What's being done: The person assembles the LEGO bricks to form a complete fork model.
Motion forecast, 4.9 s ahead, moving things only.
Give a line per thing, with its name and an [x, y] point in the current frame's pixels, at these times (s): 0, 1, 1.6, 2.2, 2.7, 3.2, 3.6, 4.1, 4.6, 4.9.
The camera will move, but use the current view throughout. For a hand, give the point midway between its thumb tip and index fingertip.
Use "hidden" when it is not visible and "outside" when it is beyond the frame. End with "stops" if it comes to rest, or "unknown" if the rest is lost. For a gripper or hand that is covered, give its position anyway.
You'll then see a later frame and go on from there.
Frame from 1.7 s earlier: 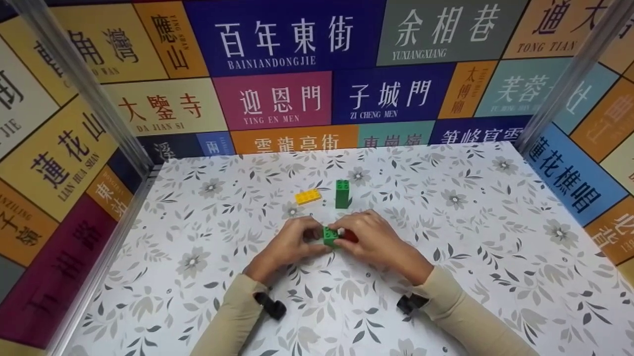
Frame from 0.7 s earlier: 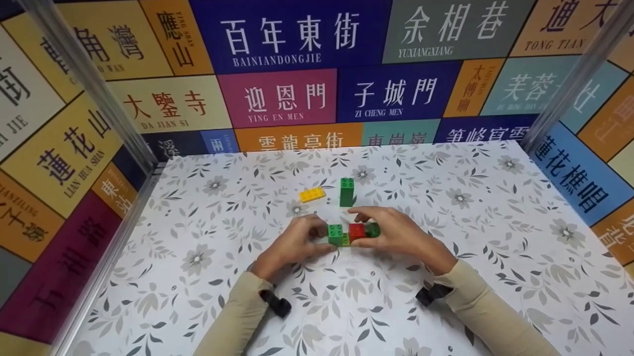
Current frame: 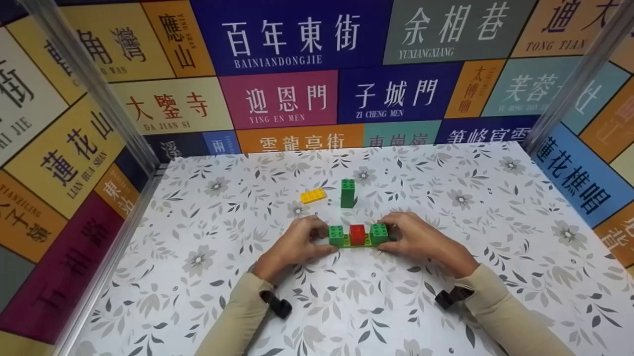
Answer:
lime LEGO plate with green and red bricks: [358, 236] [358, 236] [358, 236] [357, 235] [363, 227] [362, 220] [360, 220] [356, 220] [354, 229] [353, 230]
yellow LEGO plate: [313, 196] [313, 196] [314, 196] [315, 198] [326, 215] [347, 236] [352, 238] stops
left hand: [341, 239] [312, 195] [315, 192] [315, 195] [325, 211] [345, 232] [348, 231] [338, 224] [338, 231] [338, 233]
right hand: [382, 235] [382, 237] [382, 237] [383, 237] [389, 229] [390, 221] [389, 221] [384, 222] [380, 228] [378, 230]

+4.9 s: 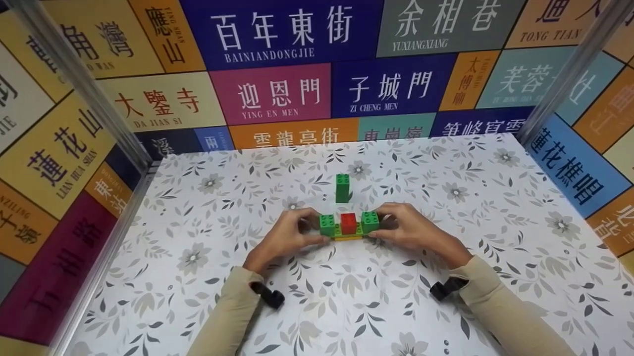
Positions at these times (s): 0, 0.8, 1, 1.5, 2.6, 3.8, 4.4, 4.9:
left hand: [333, 228] [332, 233] [332, 232] [332, 232] [332, 232] [325, 215] [338, 180] [346, 177]

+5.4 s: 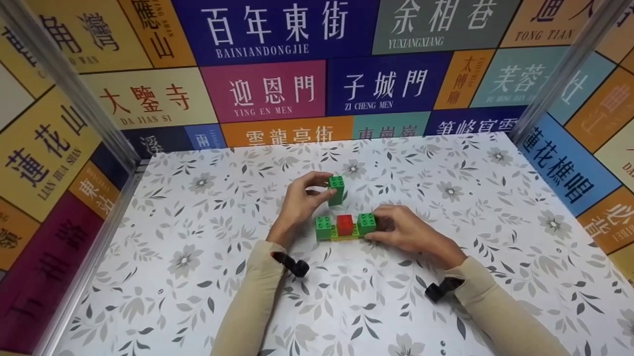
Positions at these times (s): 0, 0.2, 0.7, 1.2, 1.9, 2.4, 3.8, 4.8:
lime LEGO plate with green and red bricks: [345, 226] [345, 226] [363, 200] [369, 181] [357, 188] [352, 190] [350, 194] [350, 195]
yellow LEGO plate: [345, 238] [345, 238] [360, 211] [366, 196] [356, 202] [352, 204] [349, 208] [349, 209]
tall green LEGO column: [336, 191] [331, 194] [331, 205] [341, 210] [348, 219] stops
left hand: [340, 179] [336, 182] [334, 189] [344, 199] [341, 193] [331, 192] stops
right hand: [370, 228] [371, 227] [387, 203] [394, 185] [386, 188] [381, 190] [379, 195] [379, 196]

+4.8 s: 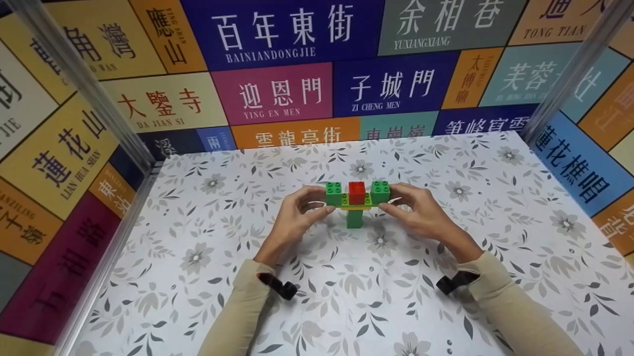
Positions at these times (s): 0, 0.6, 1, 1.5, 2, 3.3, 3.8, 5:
tall green LEGO column: [355, 219] [355, 219] [355, 219] [355, 219] [355, 219] [355, 218] [354, 225] [354, 232]

